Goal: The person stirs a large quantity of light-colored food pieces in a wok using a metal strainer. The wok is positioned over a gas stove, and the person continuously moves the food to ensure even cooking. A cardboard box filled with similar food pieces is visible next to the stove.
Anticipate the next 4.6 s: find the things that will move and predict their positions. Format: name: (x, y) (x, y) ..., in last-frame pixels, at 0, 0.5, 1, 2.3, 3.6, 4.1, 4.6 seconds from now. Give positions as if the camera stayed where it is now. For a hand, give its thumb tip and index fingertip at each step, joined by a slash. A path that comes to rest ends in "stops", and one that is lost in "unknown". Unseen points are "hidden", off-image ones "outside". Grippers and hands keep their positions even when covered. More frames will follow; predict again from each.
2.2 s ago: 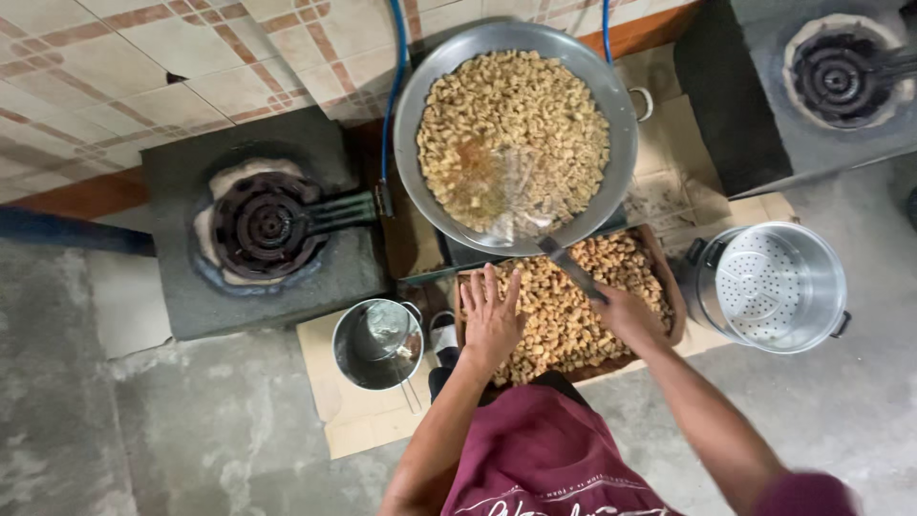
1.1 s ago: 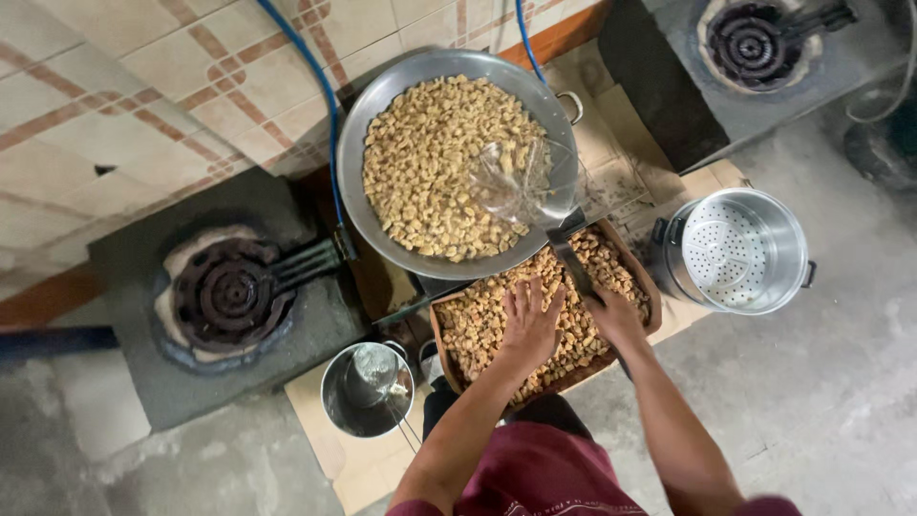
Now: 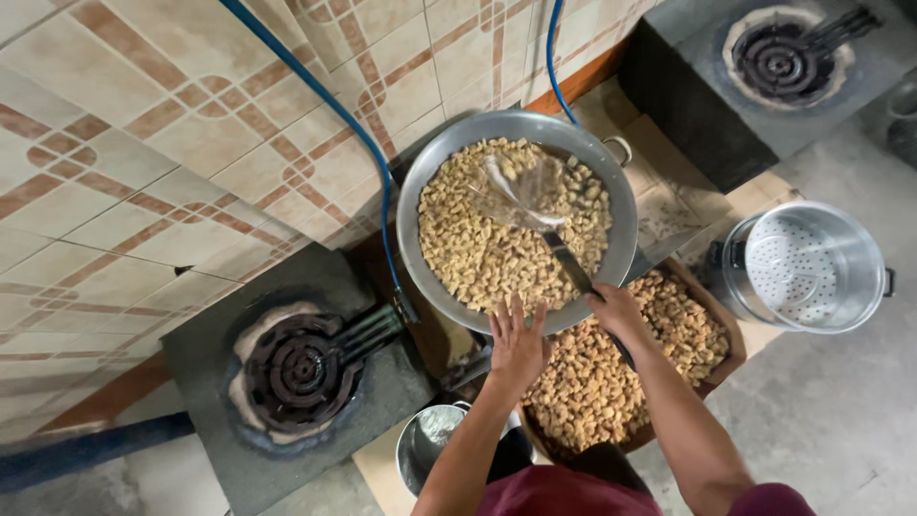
metal wire strainer with dark handle: (543, 225) (499, 254) (509, 263) (602, 266) (518, 230) (506, 249) (529, 277)
left hand: (546, 343)/(541, 301) (532, 353)/(521, 307) (550, 365)/(537, 321) (657, 383)/(637, 337) (554, 346)/(551, 302) (537, 360)/(529, 315) (559, 361)/(543, 316)
right hand: (578, 294)/(581, 285) (558, 311)/(562, 295) (593, 328)/(588, 309) (676, 332)/(675, 311) (570, 295)/(572, 284) (576, 317)/(576, 302) (606, 334)/(601, 318)

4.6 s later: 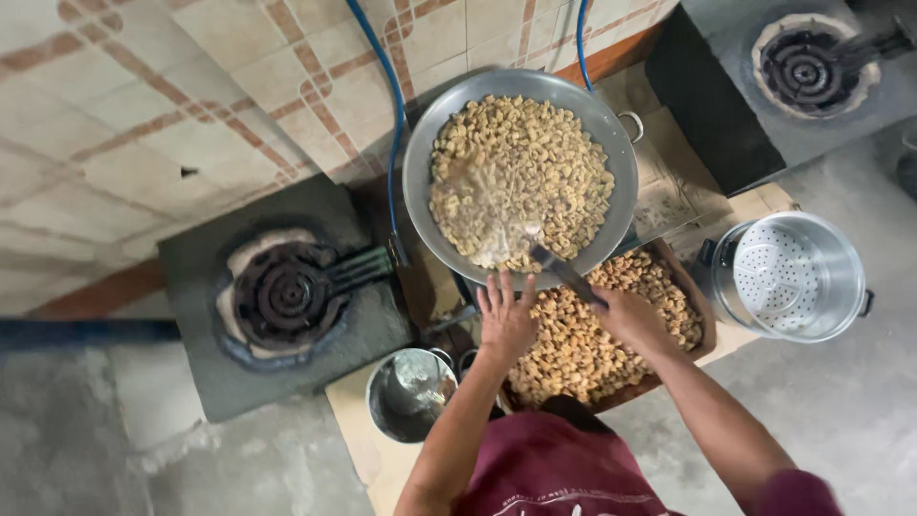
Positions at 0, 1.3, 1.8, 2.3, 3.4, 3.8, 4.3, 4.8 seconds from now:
metal wire strainer with dark handle: (523, 241) (586, 245) (588, 230) (556, 197) (528, 223) (537, 230) (579, 231) (590, 228)
left hand: (537, 321)/(529, 276) (622, 345)/(615, 301) (604, 340)/(601, 294) (545, 306)/(546, 261) (573, 316)/(552, 272) (612, 320)/(587, 278) (630, 308)/(600, 272) (666, 274)/(631, 243)
right hand: (587, 306)/(585, 291) (645, 320)/(642, 307) (621, 293)/(628, 287) (584, 265)/(591, 262) (602, 274)/(599, 257) (618, 270)/(611, 254) (664, 250)/(646, 239) (690, 231)/(670, 218)

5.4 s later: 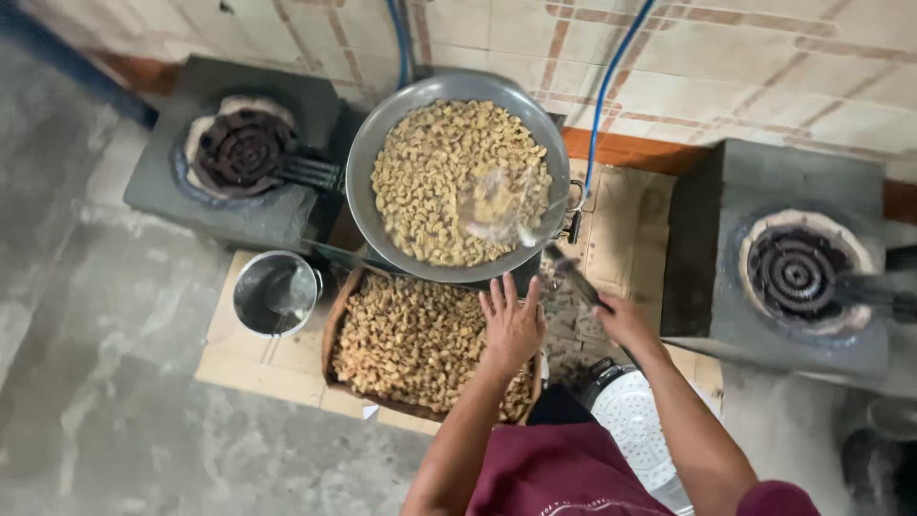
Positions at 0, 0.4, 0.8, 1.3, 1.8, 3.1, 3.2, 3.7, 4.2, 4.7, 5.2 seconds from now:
metal wire strainer with dark handle: (536, 238) (538, 199) (519, 177) (468, 195) (461, 214) (536, 236) (537, 227) (527, 214) (500, 182) (450, 191) (424, 211)
left hand: (541, 310)/(534, 271) (560, 289)/(543, 245) (549, 290)/(537, 245) (522, 286)/(503, 241) (496, 306)/(481, 261) (567, 327)/(552, 279) (571, 322)/(558, 275) (545, 322)/(541, 273) (468, 280)/(469, 233) (432, 275)/(426, 228) (425, 311)/(425, 263)
right hand: (585, 300)/(587, 286) (580, 254)/(581, 243) (568, 228)/(569, 219) (524, 237)/(526, 226) (527, 264)/(531, 250) (601, 288)/(598, 269) (601, 295)/(600, 279) (564, 274)/(570, 266) (524, 247)/(535, 242) (492, 253)/(501, 243) (476, 287)/(487, 273)

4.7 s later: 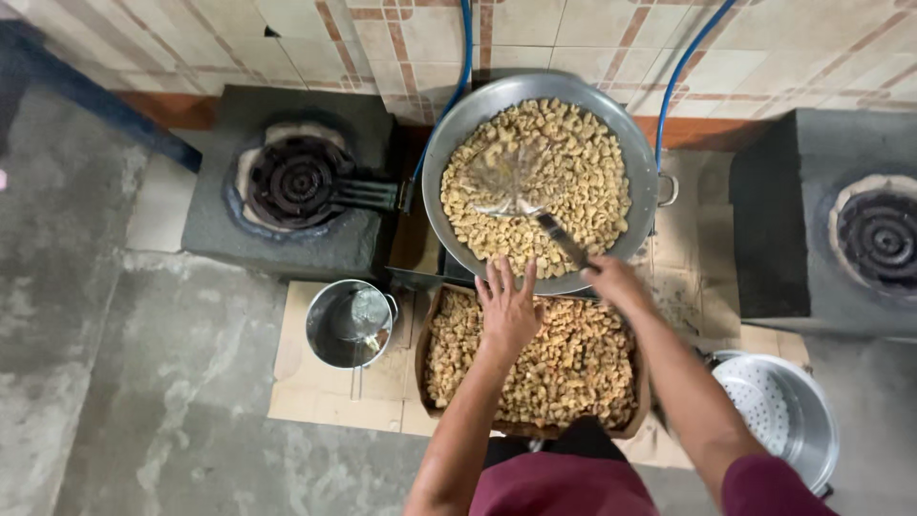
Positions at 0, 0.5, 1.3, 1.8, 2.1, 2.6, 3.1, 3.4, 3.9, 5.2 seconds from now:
metal wire strainer with dark handle: (529, 211) (508, 235) (521, 277) (554, 294) (565, 284) (569, 264) (539, 222) (531, 216) (499, 224) (530, 278)
left hand: (540, 304)/(530, 256) (534, 342)/(528, 292) (497, 366)/(513, 316) (508, 380)/(527, 331) (512, 370)/(536, 328) (491, 321)/(523, 286) (474, 299)/(503, 262) (472, 292)/(502, 256) (457, 295)/(481, 255) (481, 352)/(501, 305)
right hand: (582, 272)/(587, 260) (574, 309)/(580, 293) (553, 359)/(565, 337) (563, 387)/(582, 375) (555, 375)/(571, 371) (543, 332)/(556, 334) (525, 298)/(534, 293) (512, 293)/(518, 289) (501, 296)/(513, 285) (552, 364)/(564, 351)

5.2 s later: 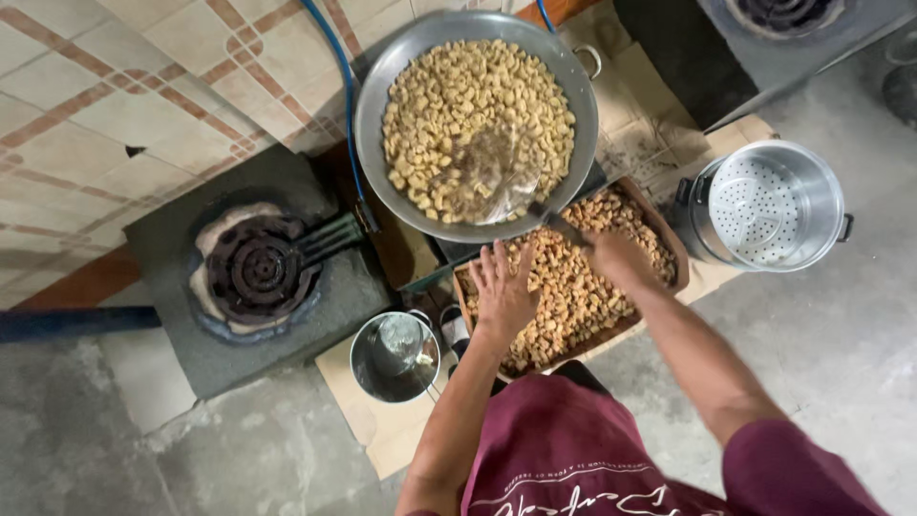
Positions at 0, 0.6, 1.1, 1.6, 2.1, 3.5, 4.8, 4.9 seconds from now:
metal wire strainer with dark handle: (524, 202) (560, 179) (528, 151) (503, 150) (477, 169) (526, 208) (525, 158) (516, 142)
left hand: (541, 292)/(527, 241) (548, 287)/(537, 237) (517, 267)/(518, 218) (489, 256)/(488, 208) (487, 268)/(481, 218) (555, 298)/(542, 248) (514, 262)/(518, 212) (513, 257)/(514, 209)
right hand: (598, 256)/(596, 239) (599, 257)/(602, 245) (560, 227)/(567, 217) (532, 218)/(538, 212) (518, 238)/(519, 230) (607, 260)/(602, 240) (548, 226)/(556, 219) (543, 222)/(546, 216)

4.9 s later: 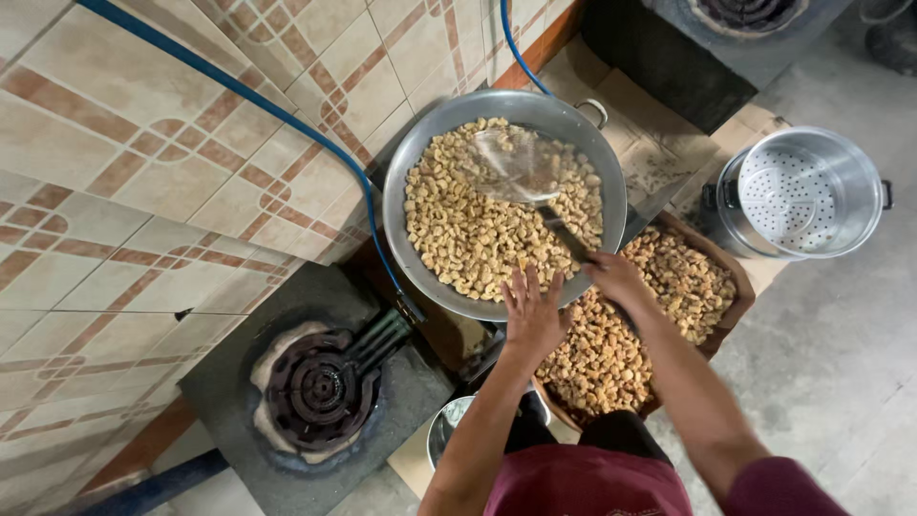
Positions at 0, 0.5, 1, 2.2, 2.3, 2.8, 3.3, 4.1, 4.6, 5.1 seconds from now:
metal wire strainer with dark handle: (536, 199) (493, 219) (495, 221) (558, 264) (563, 265) (582, 244) (563, 223) (508, 234) (524, 274) (558, 270)
left hand: (570, 315)/(557, 269) (543, 320)/(528, 273) (539, 332)/(524, 284) (599, 354)/(568, 309) (604, 348)/(574, 305) (642, 352)/(619, 300) (598, 334)/(579, 284) (564, 336)/(547, 287) (581, 347)/(558, 299) (611, 357)/(582, 312)
right hand: (585, 268)/(584, 260) (560, 278)/(556, 270) (556, 281)/(554, 267) (640, 302)/(627, 283) (652, 308)/(639, 288) (654, 304)/(650, 286) (617, 287)/(619, 278) (578, 298)/(573, 289) (603, 314)/(591, 298) (640, 305)/(629, 289)

